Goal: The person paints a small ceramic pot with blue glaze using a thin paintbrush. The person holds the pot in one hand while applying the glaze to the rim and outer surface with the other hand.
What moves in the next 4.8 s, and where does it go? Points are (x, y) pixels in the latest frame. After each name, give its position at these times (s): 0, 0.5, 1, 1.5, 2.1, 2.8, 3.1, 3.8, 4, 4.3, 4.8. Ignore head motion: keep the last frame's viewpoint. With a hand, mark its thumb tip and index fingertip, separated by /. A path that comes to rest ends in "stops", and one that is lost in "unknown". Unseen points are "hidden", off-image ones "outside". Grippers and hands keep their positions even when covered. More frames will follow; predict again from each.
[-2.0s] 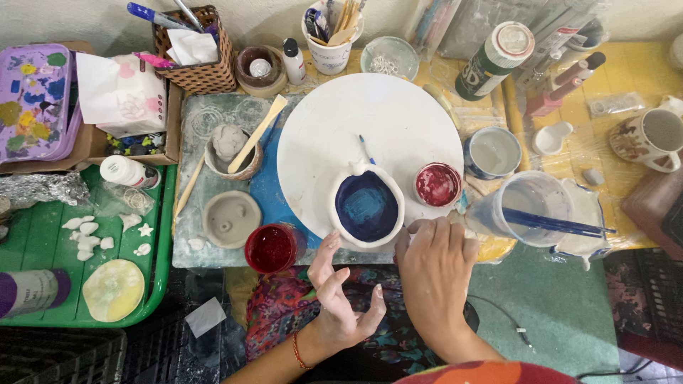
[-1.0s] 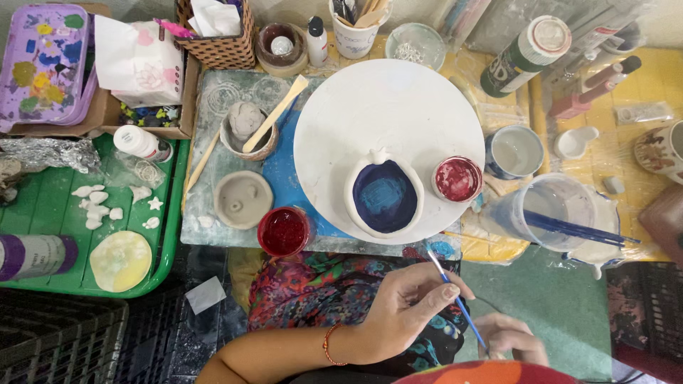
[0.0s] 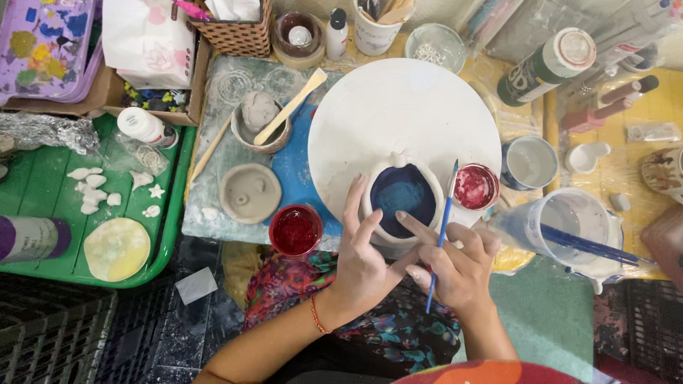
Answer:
small ceramic pot with blue glaze and white rim: (402, 202) (404, 203) (438, 274) (403, 304) (397, 301) (391, 298) (384, 302) (406, 316) (405, 313) stops
thin blue paintbrush: (442, 236) (479, 256) (546, 336) (564, 314) (528, 298) (526, 301) (530, 307) (529, 307) (520, 301) (516, 299) (495, 302)
left hand: (422, 248)/(378, 210) (440, 239)/(371, 176) (458, 316)/(411, 280) (412, 345)/(388, 294) (407, 351)/(378, 278) (363, 310)/(397, 264) (346, 305)/(398, 276) (405, 370)/(400, 280) (405, 366)/(398, 276) (405, 362)/(396, 284) (402, 366)/(393, 295)
right hand: (403, 263)/(429, 256) (441, 289)/(462, 284) outside/(554, 339) (563, 308)/(554, 309) (540, 298)/(527, 297) (543, 304)/(528, 300) (548, 310)/(530, 306) (541, 309)/(523, 305) (526, 299)/(512, 296) (526, 298)/(510, 298) (509, 300)/(491, 302)

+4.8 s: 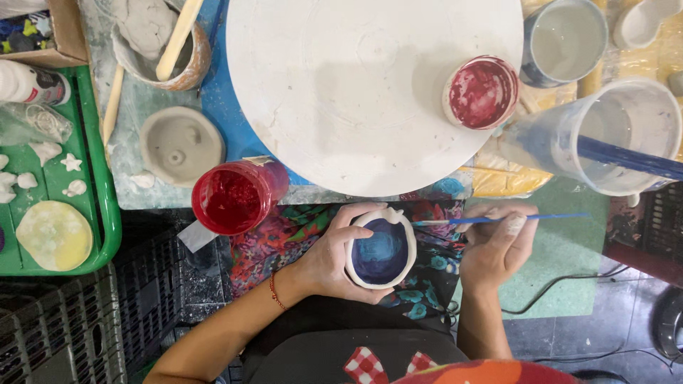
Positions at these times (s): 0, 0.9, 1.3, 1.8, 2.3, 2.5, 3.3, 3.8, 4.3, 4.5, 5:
small ceramic pot with blue glaze and white rim: (380, 250) (372, 243) (372, 240) (373, 238) (374, 235) (374, 235) (373, 236) (372, 240) (377, 248) stops
thin blue paintbrush: (502, 218) (460, 283) (463, 274) (463, 263) (445, 282) (441, 278) (444, 277) (482, 254) (484, 231) (491, 235) (492, 228)
left hand: (388, 295)/(370, 229) (386, 282)/(358, 246) (384, 281)/(356, 241) (389, 274)/(355, 238) (386, 271)/(356, 238) (386, 271)/(356, 238) (388, 269)/(355, 237) (386, 279)/(354, 239) (385, 289)/(358, 250) stops
right hand: (520, 216)/(498, 216) (440, 276)/(459, 259) (452, 266)/(458, 257) (445, 260)/(452, 242) (418, 262)/(435, 247) (414, 259)/(434, 242) (418, 255)/(424, 247) (466, 253)/(463, 237) (464, 229)/(458, 220) (476, 232)/(467, 221) (473, 226)/(468, 215)

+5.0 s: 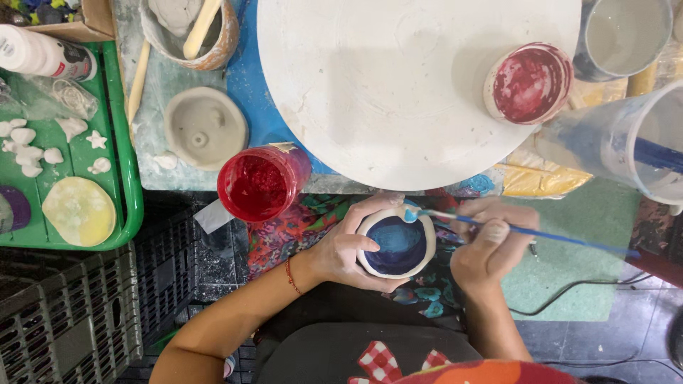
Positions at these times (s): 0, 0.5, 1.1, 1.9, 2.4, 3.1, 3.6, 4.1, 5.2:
thin blue paintbrush: (522, 230) (567, 242) (558, 223) (526, 239) (520, 222) (528, 244) (519, 259) (492, 299) (472, 298)
left hand: (401, 287)/(377, 244) (400, 276)/(376, 234) (400, 276)/(376, 234) (402, 283)/(373, 241) (400, 284)/(373, 243) (400, 286)/(378, 241) (401, 286)/(382, 241) (404, 282)/(376, 256) (405, 273)/(372, 265)
right hand: (501, 226)/(495, 215) (540, 221)/(540, 216) (535, 205)/(525, 201) (503, 237)/(493, 221) (500, 222)/(490, 211) (496, 239)/(494, 221) (479, 250)/(486, 232) (461, 280)/(472, 256) (445, 280)/(467, 268)

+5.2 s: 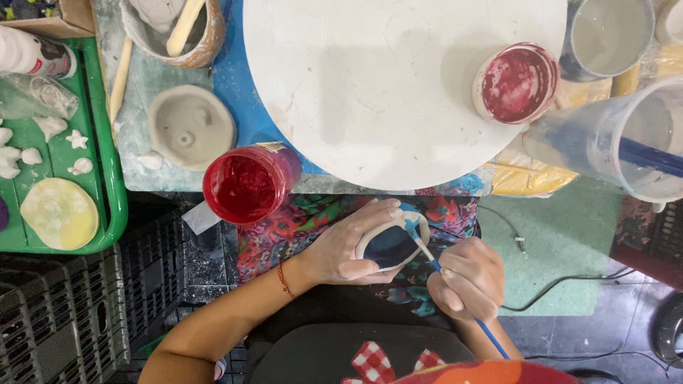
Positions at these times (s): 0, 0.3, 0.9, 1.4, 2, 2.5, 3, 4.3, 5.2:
thin blue paintbrush: (462, 295) (472, 300) (537, 305) (520, 310) (480, 310) (476, 302) (478, 303) (582, 239) (542, 221)
left hand: (397, 271)/(364, 264) (390, 274)/(398, 220) (379, 281)/(406, 243) (394, 264)/(382, 287) (398, 258)/(381, 281) (387, 279)/(396, 261) (389, 279)/(400, 262) (396, 279)/(359, 225) (395, 280)/(352, 229)
right hand: (436, 278)/(457, 266) (454, 282)/(475, 280) (497, 295)/(498, 267) (490, 297)/(496, 270) (454, 278)/(466, 285) (449, 271)/(463, 270) (446, 274)/(462, 264) (557, 219)/(558, 220) (510, 197)/(515, 198)

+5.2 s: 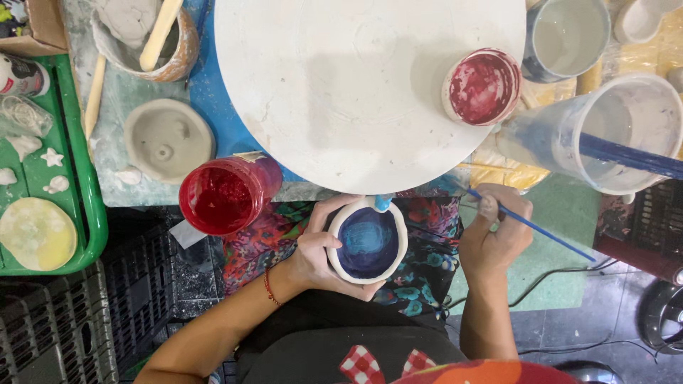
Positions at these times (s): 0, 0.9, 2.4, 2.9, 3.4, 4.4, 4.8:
small ceramic pot with blue glaze and white rim: (367, 241) (370, 239) (374, 236) (374, 236) (374, 236) (375, 271) (375, 271)
thin blue paintbrush: (520, 219) (473, 259) (473, 265) (448, 282) (437, 283) (521, 258) (510, 275)
left hand: (382, 283)/(336, 236) (387, 281)/(343, 228) (391, 281)/(350, 231) (394, 279)/(349, 229) (394, 282)/(351, 230) (398, 332)/(347, 224) (398, 331)/(348, 224)
right hand: (488, 197)/(494, 198) (440, 244)/(445, 228) (433, 242)/(439, 230) (408, 247)/(422, 235) (401, 249)/(417, 240) (478, 257)/(475, 235) (447, 254)/(451, 239)

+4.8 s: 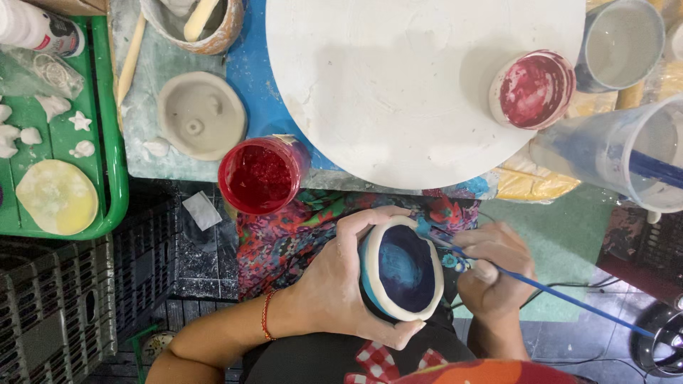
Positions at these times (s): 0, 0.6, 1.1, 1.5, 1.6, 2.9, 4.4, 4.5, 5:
thin blue paintbrush: (538, 285) (546, 287) (552, 292) (555, 284) (559, 285) (552, 279) (535, 308) (533, 308) (542, 311)
left hand: (419, 331)/(378, 219) (405, 322)/(374, 222) (396, 315)/(372, 215) (395, 317)/(371, 216) (392, 316)/(374, 210) (389, 316)/(371, 204) (382, 307)/(371, 201) stops
right hand: (474, 258)/(476, 243) (493, 272)/(494, 250) (512, 278)/(510, 258) (516, 273)/(515, 255) (535, 275)/(528, 256) (523, 277)/(518, 256) (508, 292)/(515, 269) stops

